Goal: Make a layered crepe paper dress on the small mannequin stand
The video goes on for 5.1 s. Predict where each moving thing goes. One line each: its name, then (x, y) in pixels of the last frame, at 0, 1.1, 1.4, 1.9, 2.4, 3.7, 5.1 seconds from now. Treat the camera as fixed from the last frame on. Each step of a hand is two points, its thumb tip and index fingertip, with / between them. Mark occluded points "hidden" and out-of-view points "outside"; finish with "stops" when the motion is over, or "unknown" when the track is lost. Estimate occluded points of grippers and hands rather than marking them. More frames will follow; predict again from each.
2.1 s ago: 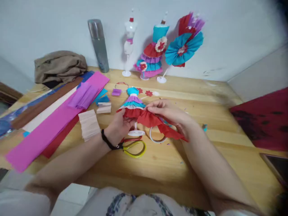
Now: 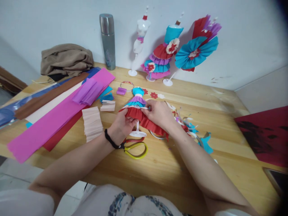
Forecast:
pleated red crepe paper strip: (150, 124) (146, 122) (146, 122) (146, 122) (146, 122) (154, 122) (139, 126)
right hand: (142, 109)/(145, 110) (143, 112)/(134, 105) (142, 113)/(132, 109) (143, 114)/(132, 109) (144, 114)/(133, 108) (148, 111)/(145, 109) (147, 121)/(143, 112)

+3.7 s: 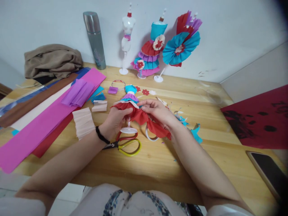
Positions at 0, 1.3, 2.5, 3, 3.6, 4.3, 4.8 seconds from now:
pleated red crepe paper strip: (145, 118) (130, 124) (135, 129) (131, 126) (136, 122) (134, 124) (134, 126)
left hand: (134, 110)/(131, 108) (130, 111)/(126, 109) (129, 111)/(125, 111) (131, 112)/(124, 113) (133, 109)/(131, 110) (136, 121)/(134, 117) (135, 122)/(132, 119)
right hand: (138, 108)/(136, 106) (138, 118)/(133, 109) (139, 119)/(132, 112) (138, 118)/(135, 110) (141, 115)/(132, 108) (142, 115)/(132, 110) (142, 114)/(134, 112)

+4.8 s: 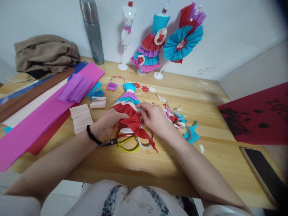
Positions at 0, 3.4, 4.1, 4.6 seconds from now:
pleated red crepe paper strip: (133, 123) hidden (125, 116) (124, 118)
right hand: (142, 110)/(134, 109) (144, 106)/(144, 109) (138, 106)/(139, 110) (144, 125)/(138, 126)

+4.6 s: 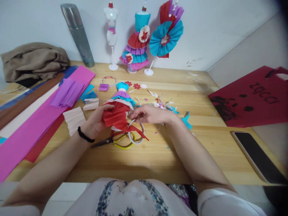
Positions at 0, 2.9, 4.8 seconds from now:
small mannequin in layered paper dress: (122, 97) (123, 95) (124, 69)
pleated red crepe paper strip: (117, 116) (113, 131) (122, 109)
left hand: (116, 108)/(121, 105) (104, 101)/(121, 105) (110, 76)/(115, 92)
right hand: (137, 122)/(132, 123) (137, 136)/(135, 137) (128, 101)/(128, 99)

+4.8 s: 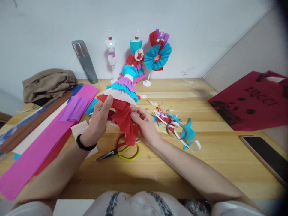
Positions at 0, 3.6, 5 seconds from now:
small mannequin in layered paper dress: (125, 87) (125, 107) (125, 108)
pleated red crepe paper strip: (125, 121) hidden (130, 131)
left hand: (113, 94)/(118, 106) (121, 131)/(127, 131) (126, 115)/(125, 115)

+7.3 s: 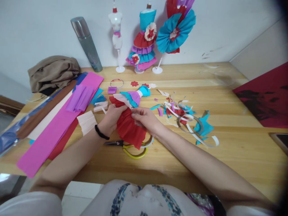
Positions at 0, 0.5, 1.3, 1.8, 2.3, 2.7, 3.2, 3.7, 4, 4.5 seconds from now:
pleated red crepe paper strip: (130, 127) (129, 125) (127, 120) (128, 119) (129, 120) (133, 127) (134, 122) (133, 125) stops
left hand: (131, 107)/(128, 104) (131, 106)/(128, 104) (130, 106)/(127, 103) (129, 105)/(126, 103) (129, 106)/(126, 103) (130, 105)/(127, 102) (127, 101)/(127, 105) (125, 102)/(125, 102) (129, 105)/(126, 104) (130, 106)/(126, 103)
right hand: (130, 116)/(129, 114) (132, 116)/(132, 117) (134, 117)/(129, 108) (137, 116)/(130, 116) unknown

